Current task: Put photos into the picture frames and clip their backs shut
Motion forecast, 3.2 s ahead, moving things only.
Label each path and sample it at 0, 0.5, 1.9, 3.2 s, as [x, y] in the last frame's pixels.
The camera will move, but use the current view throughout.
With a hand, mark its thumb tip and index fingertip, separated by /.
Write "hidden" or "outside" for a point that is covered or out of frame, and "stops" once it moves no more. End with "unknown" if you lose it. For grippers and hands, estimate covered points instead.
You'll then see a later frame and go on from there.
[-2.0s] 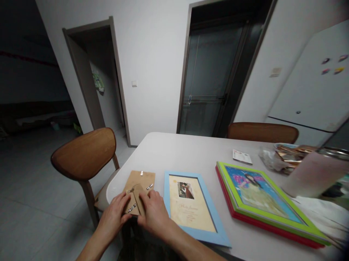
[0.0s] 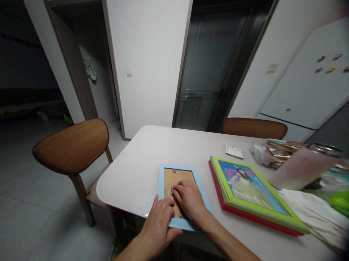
brown backing board of the blue frame: [182, 194] [182, 194] [179, 197] [179, 200]
left hand: [182, 233]/[178, 220] [183, 232]/[177, 220] [176, 236]/[173, 220] [183, 245]/[173, 227]
right hand: [174, 189]/[173, 192] [167, 198]/[167, 199] [176, 170]/[177, 174] [176, 174]/[177, 177]

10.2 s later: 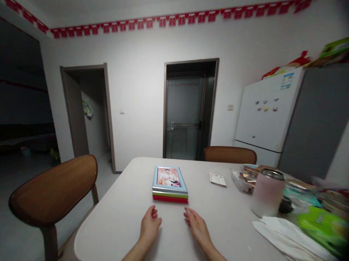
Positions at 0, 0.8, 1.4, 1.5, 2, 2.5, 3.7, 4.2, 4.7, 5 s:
light blue picture frame: [169, 178] [169, 178] [169, 190] [172, 199] [174, 247] [179, 249] [176, 248] stops
portrait photo with cream printed back: [169, 177] [169, 177] [169, 189] [172, 198] hidden hidden hidden hidden hidden hidden
left hand: [161, 216]/[158, 203] [148, 168]/[161, 191] [160, 204]/[163, 209] [161, 206]/[163, 205] outside [161, 258]/[162, 231] [155, 255]/[155, 226] [154, 255]/[154, 226] [155, 254]/[154, 225] [160, 240]/[156, 224]

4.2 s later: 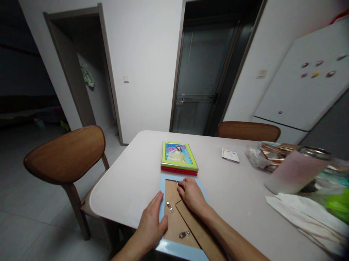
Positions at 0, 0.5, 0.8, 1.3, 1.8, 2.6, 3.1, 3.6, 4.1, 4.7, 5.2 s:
light blue picture frame: [184, 211] [184, 211] [184, 211] [188, 214] [195, 213] [196, 216] [195, 213] stops
brown backing board of the blue frame: [184, 211] [185, 211] [188, 208] [135, 201] [134, 201] [134, 201] [134, 201] [134, 201] [134, 201] [134, 201] [137, 201]
portrait photo with cream printed back: hidden hidden hidden [189, 213] [193, 206] [159, 206] [160, 193] [201, 208] [194, 207] [192, 209] [194, 211]
left hand: [162, 217]/[163, 193] [163, 216]/[162, 193] [169, 207]/[165, 192] [126, 193]/[125, 192] [220, 256]/[214, 213] [142, 221]/[143, 204] [159, 220]/[168, 198] [180, 218]/[176, 197] [188, 245]/[191, 224] [163, 243]/[170, 213] [123, 222]/[128, 204]
right hand: [180, 187]/[177, 186] [190, 227]/[186, 207] [195, 220]/[186, 204] [210, 209]/[209, 192] [216, 201]/[217, 182] [208, 203]/[205, 193] [174, 192]/[176, 177] [211, 201]/[204, 185] [206, 198]/[200, 187] [200, 201]/[201, 185] [144, 226]/[141, 201]

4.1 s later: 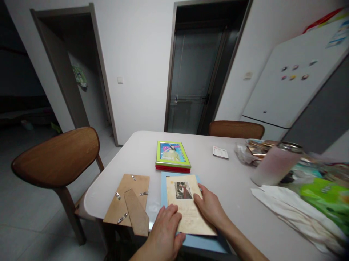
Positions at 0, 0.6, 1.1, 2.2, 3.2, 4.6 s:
brown backing board of the blue frame: [130, 199] [130, 199] [132, 200] [185, 204] stops
left hand: [181, 238]/[184, 218] [158, 238]/[163, 210] [118, 221]/[123, 204] [185, 252]/[181, 227] [183, 250]/[180, 229] [182, 245]/[181, 223]
right hand: [198, 193]/[192, 183] [192, 196]/[192, 181] [139, 224]/[136, 200] [201, 199]/[196, 200] [184, 209]/[174, 208] [199, 181]/[197, 184]

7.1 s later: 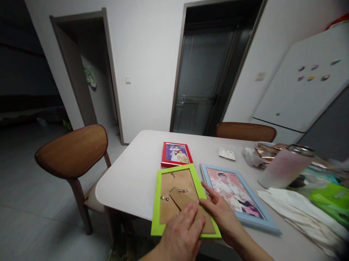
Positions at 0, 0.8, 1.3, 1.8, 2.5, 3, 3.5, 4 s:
lime green picture frame: [181, 199] [179, 203] [179, 203] [179, 204] [179, 201] [184, 206] [182, 205] [187, 207]
brown backing board of the green frame: [181, 197] [178, 202] [178, 202] [178, 202] [179, 200] [183, 204] [180, 201] [161, 189]
left hand: [197, 242]/[205, 219] [179, 244]/[176, 226] [177, 245]/[173, 225] [176, 243]/[171, 226] [174, 232]/[170, 205] [171, 209]/[166, 188] [172, 220]/[167, 191] [150, 184]/[150, 186]
right hand: [199, 196]/[201, 181] [165, 196]/[165, 197] [175, 179]/[173, 180] [180, 199]/[172, 190] [186, 214]/[182, 199] [194, 215]/[186, 201] [194, 216]/[184, 199] [195, 199]/[193, 190]

